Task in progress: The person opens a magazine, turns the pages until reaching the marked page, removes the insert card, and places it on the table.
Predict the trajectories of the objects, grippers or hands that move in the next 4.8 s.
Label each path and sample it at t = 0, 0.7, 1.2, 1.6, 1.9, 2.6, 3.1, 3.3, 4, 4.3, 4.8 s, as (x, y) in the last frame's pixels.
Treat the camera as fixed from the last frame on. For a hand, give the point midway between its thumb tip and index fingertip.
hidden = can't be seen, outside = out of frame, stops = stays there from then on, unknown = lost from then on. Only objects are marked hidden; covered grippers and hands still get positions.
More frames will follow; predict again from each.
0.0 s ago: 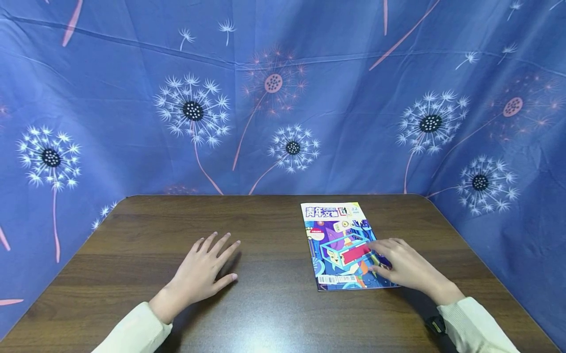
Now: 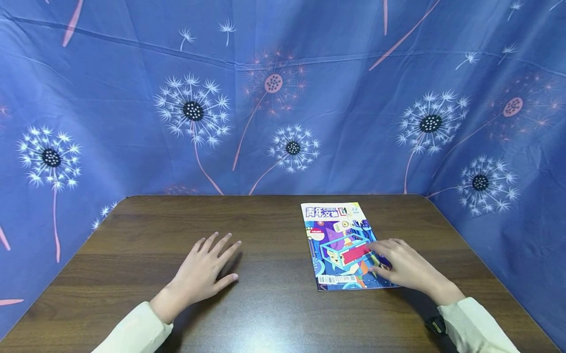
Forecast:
left hand: (243, 261) (266, 264) (281, 268) (293, 273) (303, 275) (320, 275) (330, 280) (333, 280) stops
right hand: (376, 260) (379, 271) (381, 277) (383, 277) (384, 276) (385, 277) (384, 275) stops

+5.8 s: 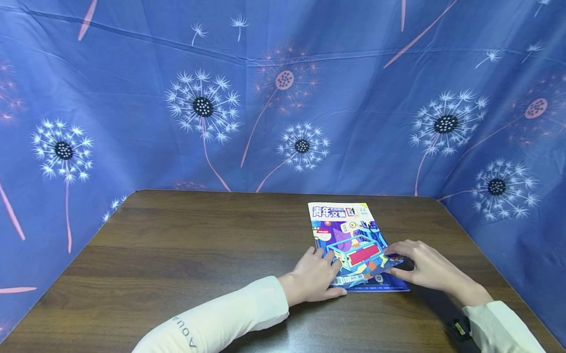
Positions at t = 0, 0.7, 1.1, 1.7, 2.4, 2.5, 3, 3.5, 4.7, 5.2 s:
magazine with colorful cover: (355, 245) (354, 244) (354, 244) (354, 245) (353, 243) (353, 243) (349, 244) (341, 243) (322, 244) (321, 244)
left hand: (348, 282) (345, 276) (346, 270) (348, 263) (345, 265) (344, 266) (336, 267) (333, 273) (327, 281) (331, 284)
right hand: (394, 265) (398, 249) (400, 248) (391, 269) (389, 279) (390, 280) (389, 279) (391, 279) (396, 271) (396, 265)

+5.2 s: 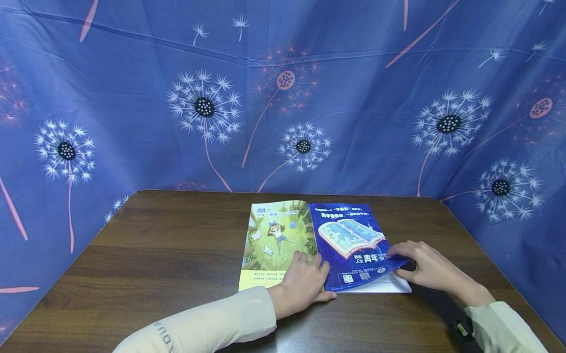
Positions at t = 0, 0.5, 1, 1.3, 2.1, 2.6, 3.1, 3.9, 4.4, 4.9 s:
left hand: (333, 285) (336, 284) (335, 282) (333, 281) (334, 273) (337, 262) (342, 267) (339, 276) (338, 281) (334, 284)
right hand: (399, 267) (397, 261) (399, 259) (400, 251) (391, 266) (391, 279) (391, 281) (391, 282) stops

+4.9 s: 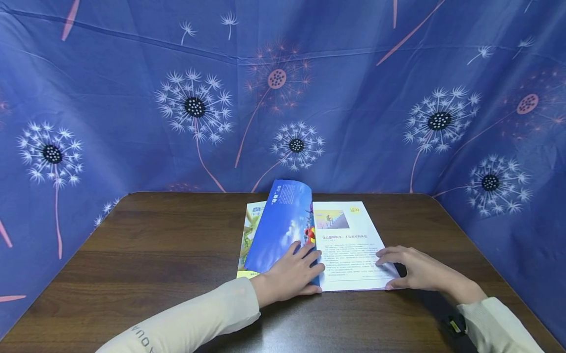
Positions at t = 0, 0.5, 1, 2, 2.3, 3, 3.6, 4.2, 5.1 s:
left hand: (329, 282) (328, 283) (329, 283) (334, 282) (335, 283) (334, 281) (332, 280) (332, 276) (335, 266)
right hand: (389, 280) (390, 280) (390, 282) (394, 271) (392, 264) (391, 258) (394, 245) (392, 251) (388, 277)

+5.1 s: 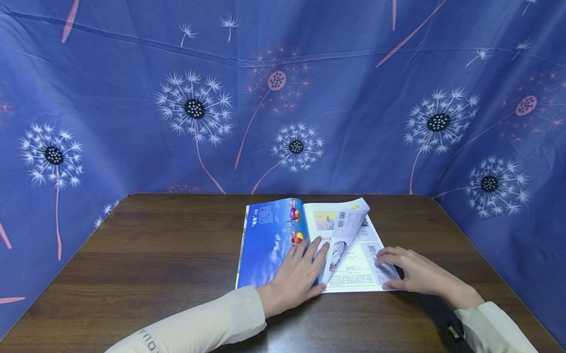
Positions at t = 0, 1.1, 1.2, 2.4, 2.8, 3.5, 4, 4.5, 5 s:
left hand: (334, 267) (337, 275) (337, 275) (334, 278) (333, 279) (330, 283) (331, 283) (335, 284) (333, 279)
right hand: (388, 278) (387, 282) (387, 282) (390, 275) (392, 271) (392, 266) (392, 262) (392, 258) (392, 255)

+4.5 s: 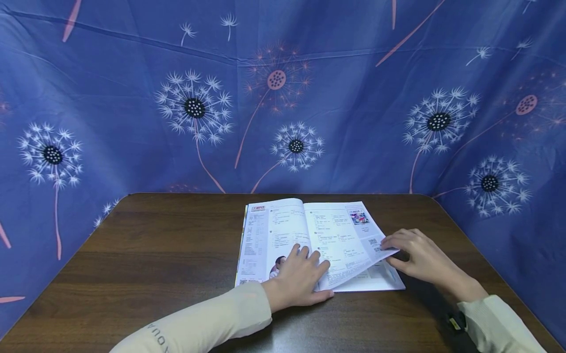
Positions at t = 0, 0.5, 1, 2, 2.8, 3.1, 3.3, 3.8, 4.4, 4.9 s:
left hand: (335, 283) (334, 279) (335, 277) (337, 265) (339, 268) (337, 270) (337, 272) (335, 275) (333, 279) (330, 279)
right hand: (392, 258) (392, 254) (392, 241) (380, 269) (380, 277) stops

